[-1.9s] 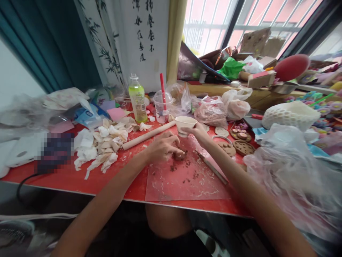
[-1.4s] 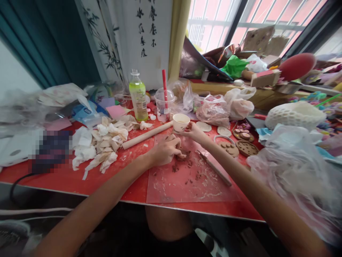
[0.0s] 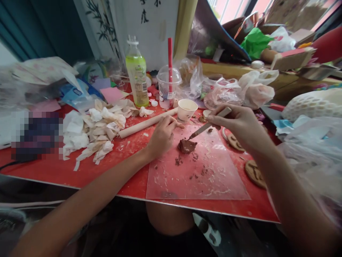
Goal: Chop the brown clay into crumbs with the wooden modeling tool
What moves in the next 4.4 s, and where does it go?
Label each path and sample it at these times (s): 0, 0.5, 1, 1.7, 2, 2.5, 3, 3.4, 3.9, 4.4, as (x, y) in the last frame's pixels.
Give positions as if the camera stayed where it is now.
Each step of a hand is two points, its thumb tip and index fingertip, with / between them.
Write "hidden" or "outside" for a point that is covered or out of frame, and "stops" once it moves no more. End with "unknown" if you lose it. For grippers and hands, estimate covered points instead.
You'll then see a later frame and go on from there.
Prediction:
wooden modeling tool: (210, 124) (207, 135) (203, 144) (211, 136) (210, 136) (210, 136) (207, 138) (209, 137) stops
left hand: (170, 128)/(183, 128) (170, 127)/(182, 128) (171, 129)/(181, 131) (190, 152)/(188, 141) stops
right hand: (206, 118)/(211, 124) (210, 115)/(220, 136) (212, 126)/(229, 148) (228, 116)/(236, 134) (227, 118)/(235, 135) (225, 116)/(234, 134) (220, 117)/(230, 135) (221, 116)/(232, 133) (220, 116)/(232, 134) (223, 113)/(233, 134)

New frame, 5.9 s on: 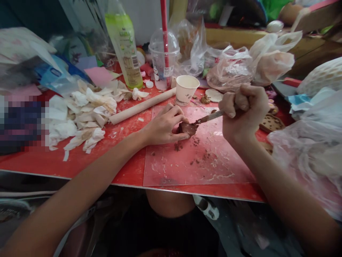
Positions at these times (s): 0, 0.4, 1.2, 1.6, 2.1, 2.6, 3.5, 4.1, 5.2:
wooden modeling tool: (217, 114) (217, 114) (218, 115) (219, 117) (215, 120) (207, 125) (196, 129) (211, 119) (218, 117)
left hand: (189, 136)/(188, 124) (189, 136)/(188, 124) (188, 138)/(188, 124) (187, 137)/(186, 125) (186, 125)/(186, 125) stops
right hand: (237, 83)/(248, 109) (236, 83)/(245, 109) (238, 80)/(248, 109) (239, 80)/(252, 108) (232, 90)/(245, 115) (215, 104)/(236, 122) (197, 136)/(209, 148) (205, 113)/(212, 122) (201, 115)/(215, 123)

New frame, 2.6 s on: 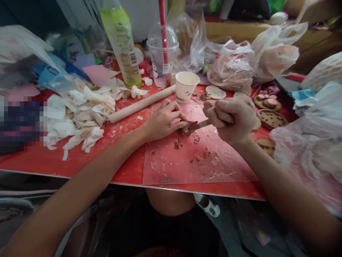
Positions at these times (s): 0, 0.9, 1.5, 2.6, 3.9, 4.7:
wooden modeling tool: (207, 122) (196, 127) (212, 116) (218, 114) (226, 116) (220, 118)
left hand: (187, 124)/(186, 122) (185, 122)/(185, 121) (184, 122)/(182, 123) (186, 122)/(182, 123) (182, 119)/(183, 121) (184, 119)/(185, 121)
right hand: (216, 100)/(237, 119) (197, 134)/(209, 146) (205, 110)/(213, 120) (201, 113)/(216, 120) (222, 98)/(215, 117) (202, 108)/(219, 123)

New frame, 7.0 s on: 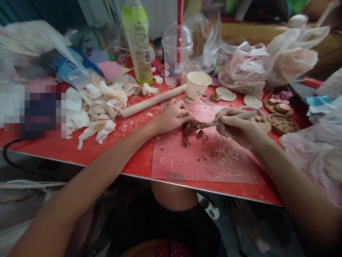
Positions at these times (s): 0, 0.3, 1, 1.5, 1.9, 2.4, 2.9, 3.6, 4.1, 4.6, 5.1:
wooden modeling tool: (227, 120) (223, 121) (222, 121) (222, 121) (221, 121) (219, 126) (222, 125) (225, 130) (238, 113) (236, 112) (237, 115)
brown clay lump: (190, 126) (190, 126) (191, 127) (192, 127) (193, 128) (193, 128) (193, 125) (193, 126) (196, 127) (199, 130) (197, 130)
left hand: (191, 117)/(190, 121) (191, 117)/(190, 121) (191, 118)/(190, 121) (190, 118)/(190, 120) (191, 118)/(189, 121) (191, 118)/(188, 122) (198, 137)/(191, 123) (195, 127)/(193, 122) (195, 128)/(194, 122) (195, 127)/(194, 122) (193, 122)/(190, 124)
right hand: (219, 119)/(217, 121) (214, 123)/(211, 124) (214, 124)/(211, 123) (213, 124)/(209, 124) (215, 124)/(209, 124) (213, 126)/(209, 128) (214, 128)/(211, 128) (218, 135)/(215, 135) (240, 105)/(237, 113) (246, 97)/(250, 112) (237, 109)/(239, 117)

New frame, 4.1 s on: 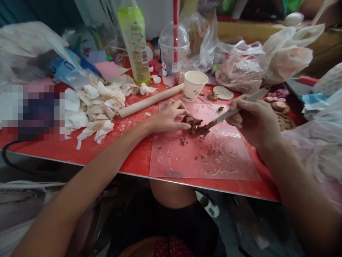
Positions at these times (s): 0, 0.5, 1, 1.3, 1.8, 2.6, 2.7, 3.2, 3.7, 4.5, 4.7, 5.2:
wooden modeling tool: (233, 111) (232, 110) (232, 114) (231, 117) (225, 116) (224, 112) (223, 112) (238, 110) (239, 113) (231, 119) (230, 122) (226, 124)
left hand: (192, 127)/(191, 121) (192, 126)/(191, 121) (190, 121)/(188, 123) (191, 121)/(189, 123) (191, 122)/(188, 123) (193, 120)/(197, 113) (193, 122)/(197, 115) (192, 120)/(194, 120) (186, 123)/(189, 121) (187, 123)/(184, 123) stops
right hand: (235, 103)/(233, 111) (241, 96)/(245, 111) (232, 108)/(234, 115) (229, 111)/(228, 120) (220, 108)/(221, 119) (229, 108)/(227, 113) (229, 109)/(226, 113) (244, 106)/(248, 112) (236, 108)/(237, 119) (221, 116)/(218, 121) (218, 119)/(218, 126) (212, 118)/(215, 127)

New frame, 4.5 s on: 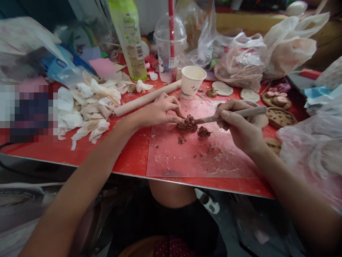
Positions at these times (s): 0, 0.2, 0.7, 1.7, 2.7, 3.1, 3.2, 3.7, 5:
wooden modeling tool: (230, 116) (229, 119) (224, 121) (203, 151) (210, 142) (228, 111) (227, 108) (228, 108) (232, 109)
left hand: (184, 121)/(182, 121) (184, 122)/(180, 122) (184, 122)/(180, 123) (184, 120)/(180, 124) (182, 111)/(178, 115) (183, 110)/(181, 112) (185, 115)/(184, 115) (192, 119)/(197, 106) (188, 118)/(190, 115)
right hand: (219, 112)/(216, 118) (217, 115)/(217, 123) (211, 114)/(214, 124) (192, 145)/(195, 152) (198, 143)/(195, 147) (224, 102)/(221, 111) (226, 100)/(223, 107) (226, 108)/(226, 111) (227, 107)/(226, 115)

